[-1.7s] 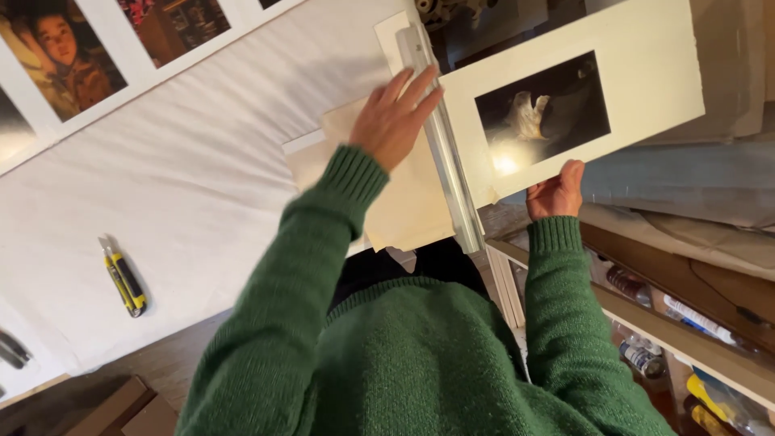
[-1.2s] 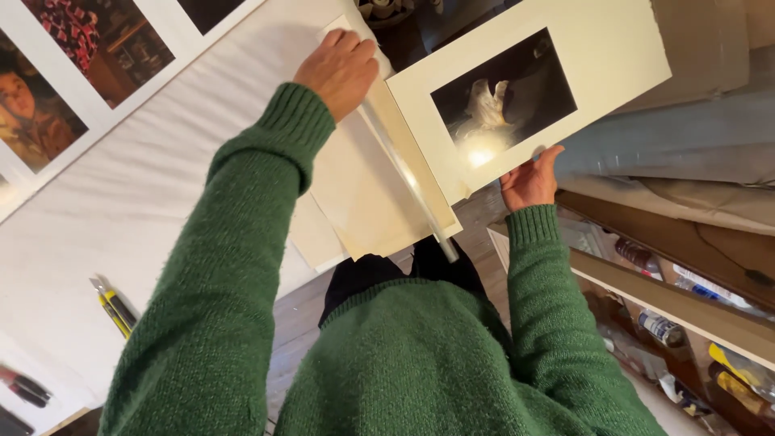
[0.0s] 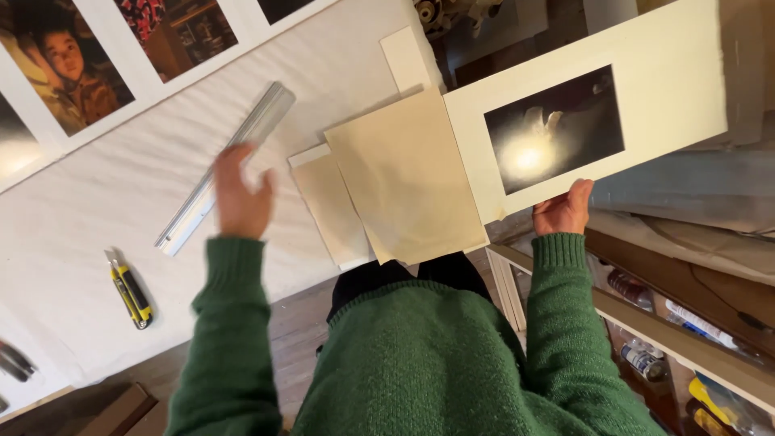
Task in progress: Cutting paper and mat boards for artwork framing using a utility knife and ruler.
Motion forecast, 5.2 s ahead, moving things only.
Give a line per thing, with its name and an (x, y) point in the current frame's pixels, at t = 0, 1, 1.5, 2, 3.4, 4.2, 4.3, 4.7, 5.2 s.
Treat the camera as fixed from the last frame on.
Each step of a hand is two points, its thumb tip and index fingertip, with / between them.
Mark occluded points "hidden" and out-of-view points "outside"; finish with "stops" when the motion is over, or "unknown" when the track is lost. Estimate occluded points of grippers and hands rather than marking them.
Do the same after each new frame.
white mat board with flower photo: (581, 115) (419, 89) (251, 220) (293, 240) (301, 232) (344, 206) (348, 204) (359, 198) (358, 193)
beige paper with board offcut: (394, 182) (465, 224) (491, 218) (490, 189) (503, 130) (532, 123) (533, 123) (541, 123) (539, 119)
yellow and black utility knife: (130, 291) (130, 291) (130, 291) (130, 291) (130, 291) (130, 291) (130, 291) (171, 264) (145, 265)
narrow mat board strip: (404, 58) hidden hidden hidden (386, 71) (442, 48) stops
left hand: (269, 173)/(252, 147) (356, 244)/(359, 220) (478, 270)/(473, 260) (490, 242)/(487, 230) (468, 252)/(471, 249) (253, 264)/(249, 259) (214, 270)/(203, 268) (193, 281)/(166, 285) (169, 275)/(148, 272)

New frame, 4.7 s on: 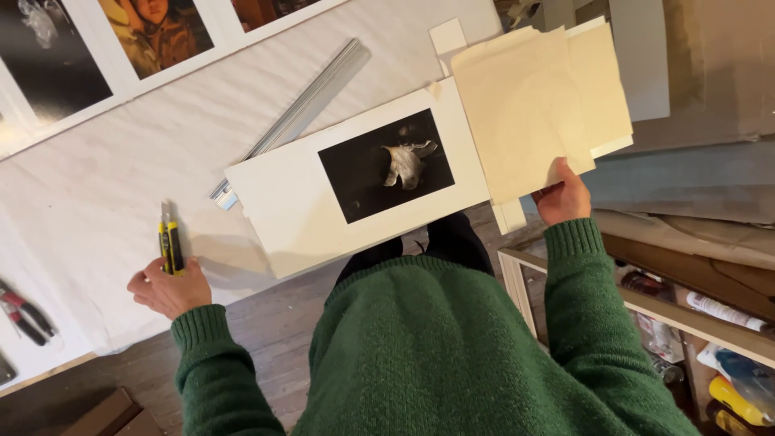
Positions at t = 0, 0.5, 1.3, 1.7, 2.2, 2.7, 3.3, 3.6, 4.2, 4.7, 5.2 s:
white mat board with flower photo: (361, 176) (360, 172) (370, 146) (370, 146) (370, 146) (370, 146) (383, 144) (388, 145) (393, 149) (382, 150) (358, 144)
beige paper with board offcut: (539, 109) (538, 107) (544, 91) (544, 91) (544, 91) (544, 91) (549, 81) (568, 84) (560, 91) (550, 87) (548, 76)
yellow and black utility knife: (171, 242) (145, 241) (460, 169) (197, 168) (124, 226) (144, 232) (144, 232) (144, 232) (125, 232) (336, 75) (616, 125)
left hand: (191, 263)/(164, 265) (167, 256)/(146, 252) (442, 200)/(436, 167) (212, 187)/(192, 185) (147, 239)/(110, 236) (223, 146)/(210, 132) (237, 168)/(226, 169) (248, 170)/(238, 168) (160, 248)/(116, 252) (327, 139)/(331, 117) (553, 148)/(563, 133)
right hand: (563, 157)/(553, 150) (579, 163)/(562, 168) (456, 189)/(444, 176) (487, 208)/(473, 207) (561, 196)/(550, 200) (556, 189)/(551, 190) (566, 154)/(560, 159) (580, 145)/(578, 143) (578, 149)/(580, 138) (582, 146)/(603, 142) (580, 154)/(574, 143)

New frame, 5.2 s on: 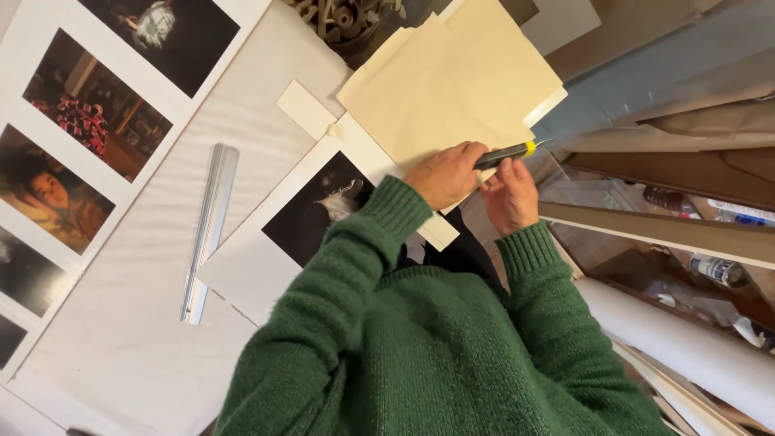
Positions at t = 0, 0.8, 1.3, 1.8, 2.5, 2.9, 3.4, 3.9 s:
white mat board with flower photo: (303, 224) (333, 225) (336, 220) (351, 213) (366, 203) (364, 213) (381, 219) (399, 214)
beige paper with board offcut: (451, 91) (472, 95) (481, 90) (513, 113) (546, 245) (549, 262) (549, 274) (514, 308)
yellow and black utility knife: (506, 154) (504, 154) (503, 152) (518, 182) (525, 305) (524, 334) (543, 430) (575, 399)
left hand: (475, 171)/(480, 151) (359, 258)/(362, 250) (277, 312)/(266, 313) (252, 300)/(259, 290) (262, 260)/(256, 255) (471, 324)/(474, 311) (496, 326)/(495, 314) (467, 341)/(470, 332)
right hand: (509, 160)/(500, 150) (516, 152)/(506, 151) (525, 141)/(511, 134) (551, 169)/(534, 156) (550, 304)/(531, 289) (545, 330)/(530, 310) (565, 402)/(539, 375) (593, 366)/(569, 360)

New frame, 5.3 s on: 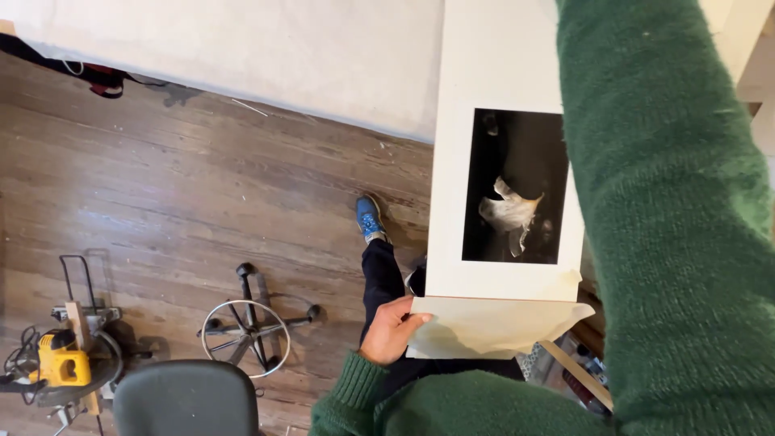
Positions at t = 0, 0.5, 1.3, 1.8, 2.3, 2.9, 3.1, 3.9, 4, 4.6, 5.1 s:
white mat board with flower photo: (509, 151) (515, 152) (467, 199) (443, 226) (438, 237) (438, 239) (437, 240) (437, 245) (436, 245) (440, 245) (443, 249)
beige paper with board offcut: (484, 327) (472, 325) (436, 327) (422, 314) (394, 328) (391, 327) (388, 329) (387, 329) (387, 329) (386, 333) (404, 328)
metal ruler: hidden (705, 49) (612, 274) stops
yellow and black utility knife: hidden hidden (643, 353) (521, 384) (404, 370) (389, 348) (385, 344) (380, 343) (380, 343) (375, 338) (431, 346)
left hand: (426, 317)/(431, 309) (415, 308)/(417, 302) (378, 307)/(379, 295) (365, 309)/(364, 297) stops

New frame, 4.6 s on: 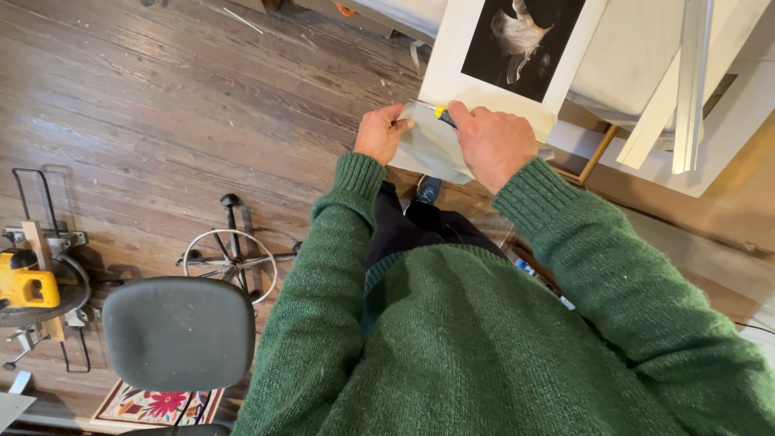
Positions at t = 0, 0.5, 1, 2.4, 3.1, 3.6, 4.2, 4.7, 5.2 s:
white mat board with flower photo: (515, 44) (516, 50) (512, 60) (514, 55) (496, 52) (490, 41) (492, 43) (522, 23) (522, 23)
beige paper with board offcut: (430, 148) (450, 144) (467, 148) (469, 149) (440, 143) (408, 145) (404, 148) (409, 147) (238, 161)
yellow and black utility knife: (446, 115) (501, 132) (563, 156) (563, 153) (529, 154) (420, 114) (408, 110) (448, 122) (574, 108)
left hand: (412, 123)/(412, 111) (412, 123)/(414, 111) (416, 124)/(417, 113) (414, 126)/(414, 117) (389, 118)/(389, 108) (384, 120)/(382, 111) (387, 123)/(383, 115) (361, 127)/(361, 115) (161, 175)/(159, 166)
right hand: (459, 131)/(460, 115) (508, 152)/(512, 135) (571, 171)/(576, 160) (579, 162)/(582, 162) (526, 174)/(529, 148) (431, 134)/(431, 108) (430, 127)/(438, 120) (458, 139)/(471, 126) (557, 134)/(562, 123)

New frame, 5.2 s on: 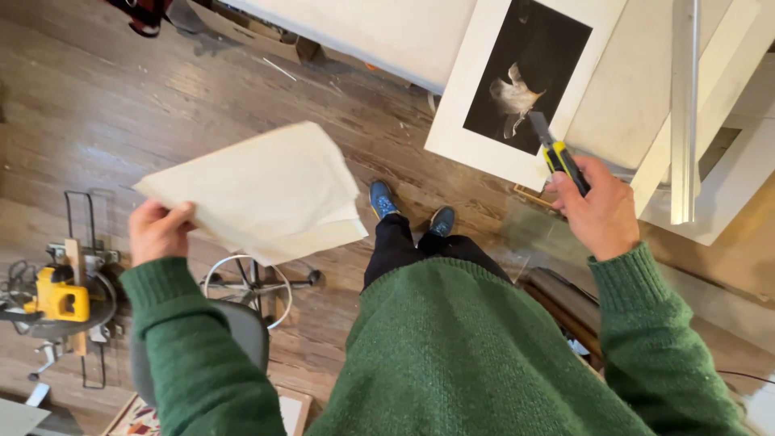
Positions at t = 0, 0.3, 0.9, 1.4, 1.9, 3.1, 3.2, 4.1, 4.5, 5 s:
white mat board with flower photo: (530, 67) (530, 67) (530, 67) (530, 67) (530, 67) (530, 67) (530, 67) (524, 107) (551, 123) (573, 112)
beige paper with board offcut: (260, 191) (244, 59) outside outside outside stops
yellow and black utility knife: (561, 160) (604, 169) (572, 192) (536, 154) (335, 61) outside stops
left hand: (193, 203)/(191, 195) (182, 119)/(174, 110) outside outside (309, 58)/(323, 48) outside outside/(269, 23) (418, 161)/(429, 145) (409, 135)/(438, 106) (358, 6)/outside
right hand: (555, 177)/(562, 166) (576, 185)/(597, 183) (544, 193)/(549, 195) (521, 152)/(524, 156) (337, 39)/(338, 45) (474, 240)/(450, 239) (505, 258)/(484, 252) (525, 223)/(511, 206) (568, 216)/(536, 178) (578, 174)/(554, 148)

